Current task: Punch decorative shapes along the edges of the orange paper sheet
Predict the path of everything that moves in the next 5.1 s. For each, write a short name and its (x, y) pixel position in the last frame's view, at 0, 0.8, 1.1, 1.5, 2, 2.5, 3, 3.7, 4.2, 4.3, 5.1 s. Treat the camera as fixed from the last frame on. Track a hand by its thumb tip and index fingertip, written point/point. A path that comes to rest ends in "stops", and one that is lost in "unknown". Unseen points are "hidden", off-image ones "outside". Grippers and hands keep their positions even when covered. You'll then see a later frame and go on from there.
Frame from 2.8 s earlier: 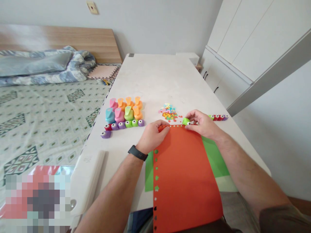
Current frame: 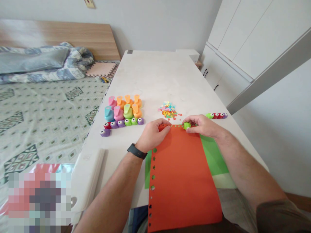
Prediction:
orange paper sheet: (183, 175) (180, 175) (181, 175) (181, 175) (181, 175) (181, 176) (181, 176) (180, 178) (180, 186) stops
small green craft punch: (187, 126) (187, 125) (186, 125) (186, 124) (187, 117) (186, 116) (185, 115) (182, 112) (117, 134) (113, 135) (112, 134)
right hand: (186, 132)/(182, 125) (185, 131)/(183, 127) (184, 131)/(182, 127) (185, 130)/(181, 124) (188, 114)/(185, 116) (187, 113)/(184, 115) (186, 112)/(182, 113) (181, 114)/(184, 110) (109, 142)/(111, 135) (106, 143)/(109, 136) (108, 134)/(109, 132)

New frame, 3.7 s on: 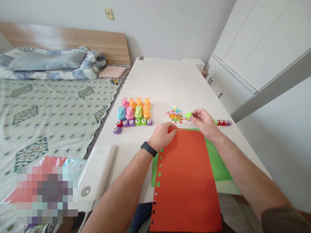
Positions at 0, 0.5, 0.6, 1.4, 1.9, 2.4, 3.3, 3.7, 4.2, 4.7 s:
orange paper sheet: (186, 177) (186, 185) (186, 185) (184, 185) (184, 185) (186, 182) (188, 176) (189, 174) (190, 174) (191, 173)
small green craft punch: (189, 116) (129, 131) (125, 132) (123, 132) stops
small green craft punch: (216, 122) (216, 122) (216, 122) (216, 122) (216, 122) (216, 122) (203, 116) (195, 119) (198, 116) (198, 116)
right hand: (189, 118)/(192, 114) (124, 138)/(126, 131) (120, 139)/(123, 133) (122, 131)/(122, 129) (117, 132)/(122, 125) (170, 118)/(171, 113) (204, 119)/(205, 116) (195, 122)/(196, 116) (197, 118)/(199, 114) (197, 118)/(199, 115)

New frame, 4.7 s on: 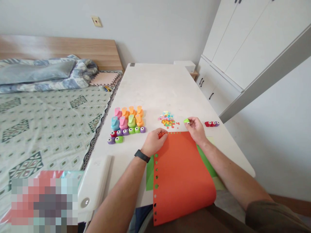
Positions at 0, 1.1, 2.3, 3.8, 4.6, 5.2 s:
orange paper sheet: (182, 175) (181, 175) (181, 176) (183, 183) stops
small green craft punch: (187, 121) (186, 122) (196, 117) (215, 140) (212, 141) (210, 141)
left hand: (167, 135)/(167, 134) (167, 134)/(168, 134) (169, 136)/(168, 136) (175, 139)/(175, 140) stops
right hand: (186, 123)/(188, 120) (185, 124)/(187, 120) (194, 118)/(197, 115) (218, 138)/(218, 138) (214, 141)/(213, 138) (212, 141)/(211, 137)

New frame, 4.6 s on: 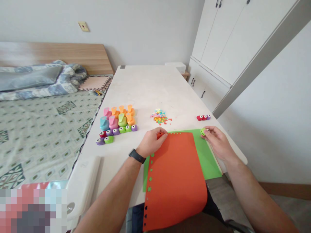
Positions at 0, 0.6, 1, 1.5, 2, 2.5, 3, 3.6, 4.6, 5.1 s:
small green craft punch: (203, 132) (201, 132) (199, 131) (198, 131) (173, 127) (172, 120) (171, 116) (166, 114) (164, 114) (158, 113)
right hand: (205, 131)/(204, 129) (202, 132)/(202, 129) (199, 131)/(199, 129) (197, 131)/(197, 129) (171, 124)/(173, 125) (170, 118)/(172, 119) (170, 114)/(172, 114) (164, 112)/(167, 112) (162, 111)/(165, 112) (156, 113)/(160, 113)

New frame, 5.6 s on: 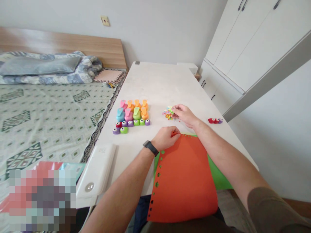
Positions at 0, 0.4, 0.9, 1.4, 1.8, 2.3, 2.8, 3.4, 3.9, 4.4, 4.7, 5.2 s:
small green craft punch: (171, 111) (175, 115) (178, 111) (184, 109) (191, 113) (200, 117) (190, 111) (187, 105) (182, 106) (173, 113) stops
right hand: (170, 109)/(173, 110) (174, 112)/(177, 113) (177, 107)/(180, 109) (183, 106)/(185, 108) (193, 111)/(193, 112) (202, 116)/(200, 116) (190, 108)/(192, 110) (186, 102)/(188, 104) (181, 102)/(183, 105) (172, 111)/(174, 113) (172, 110)/(174, 112) (173, 109)/(174, 110)

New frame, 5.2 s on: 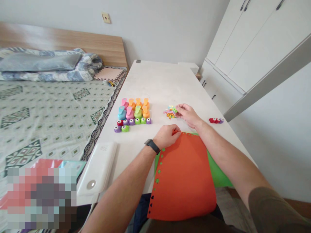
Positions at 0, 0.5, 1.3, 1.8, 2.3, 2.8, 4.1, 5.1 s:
orange paper sheet: (183, 175) (184, 175) (184, 174) (183, 174) (182, 167) (183, 165) (185, 159) (185, 159)
small green craft punch: (175, 110) (177, 111) (187, 107) (209, 130) (204, 123) (195, 114) (192, 118) (190, 121)
left hand: (180, 133)/(180, 134) (180, 133)/(181, 134) (180, 133)/(180, 134) (180, 132)/(180, 134) (175, 126)/(175, 127) (175, 124)/(174, 126) (173, 122)/(173, 123) (174, 121)/(173, 123)
right hand: (175, 107)/(177, 109) (177, 108)/(179, 109) (188, 104)/(189, 106) (210, 128)/(210, 127) (205, 121)/(205, 121) (195, 117)/(194, 112) (191, 123)/(188, 116) (189, 126)/(187, 119)

